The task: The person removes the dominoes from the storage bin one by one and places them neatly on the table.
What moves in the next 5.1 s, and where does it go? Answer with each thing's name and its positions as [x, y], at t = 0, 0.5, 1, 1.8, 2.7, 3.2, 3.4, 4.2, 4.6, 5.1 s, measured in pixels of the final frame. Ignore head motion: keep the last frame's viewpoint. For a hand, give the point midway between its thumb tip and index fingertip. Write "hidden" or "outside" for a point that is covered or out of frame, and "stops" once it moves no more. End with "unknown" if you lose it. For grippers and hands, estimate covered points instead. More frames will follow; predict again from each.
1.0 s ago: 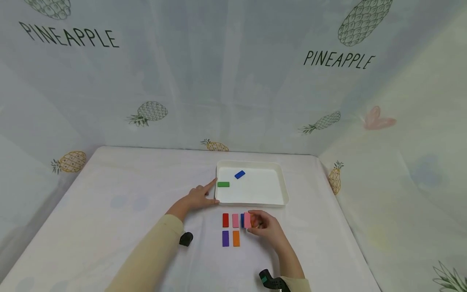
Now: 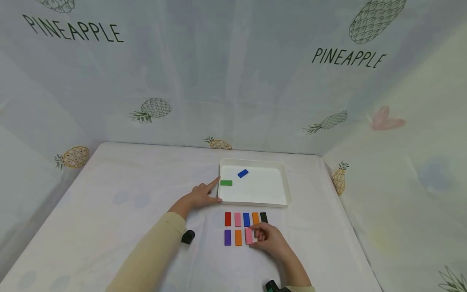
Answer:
right hand: [251, 241] [250, 243] [250, 242] [250, 243] [255, 211] [240, 191] [237, 190] [228, 188] stops

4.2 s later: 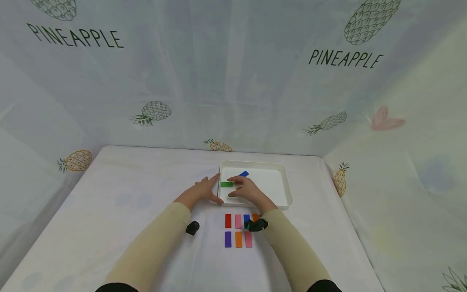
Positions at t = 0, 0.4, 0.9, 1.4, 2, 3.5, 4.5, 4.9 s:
green domino: [227, 185] [227, 185] [226, 189] [225, 190] [227, 189] [244, 221] [260, 234] [261, 238]
right hand: [228, 189] [229, 189] [226, 191] [225, 193] [226, 191] [245, 224] [259, 238] [261, 242]

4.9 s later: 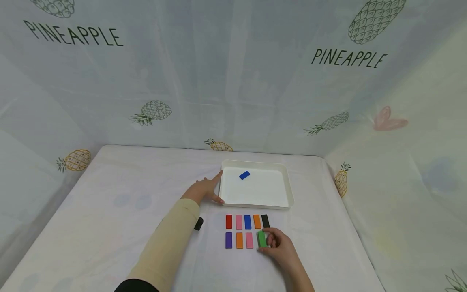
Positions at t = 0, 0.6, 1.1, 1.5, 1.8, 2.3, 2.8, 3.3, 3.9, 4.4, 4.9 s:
right hand: [262, 243] [260, 244] [260, 244] [260, 244] [263, 239] [259, 209] [251, 187] [245, 180] stops

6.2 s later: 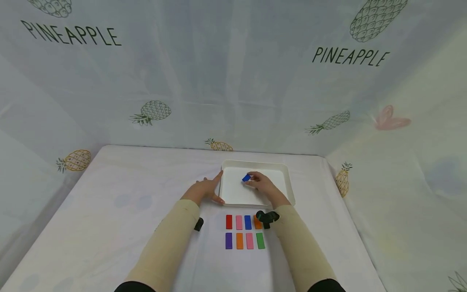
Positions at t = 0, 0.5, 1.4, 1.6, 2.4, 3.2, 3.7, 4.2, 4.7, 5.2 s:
blue domino: [246, 178] [247, 188] [250, 195] [252, 198] [263, 217] [276, 231] [274, 238] stops
right hand: [248, 180] [248, 190] [251, 197] [253, 200] [264, 220] [276, 235] [273, 243] stops

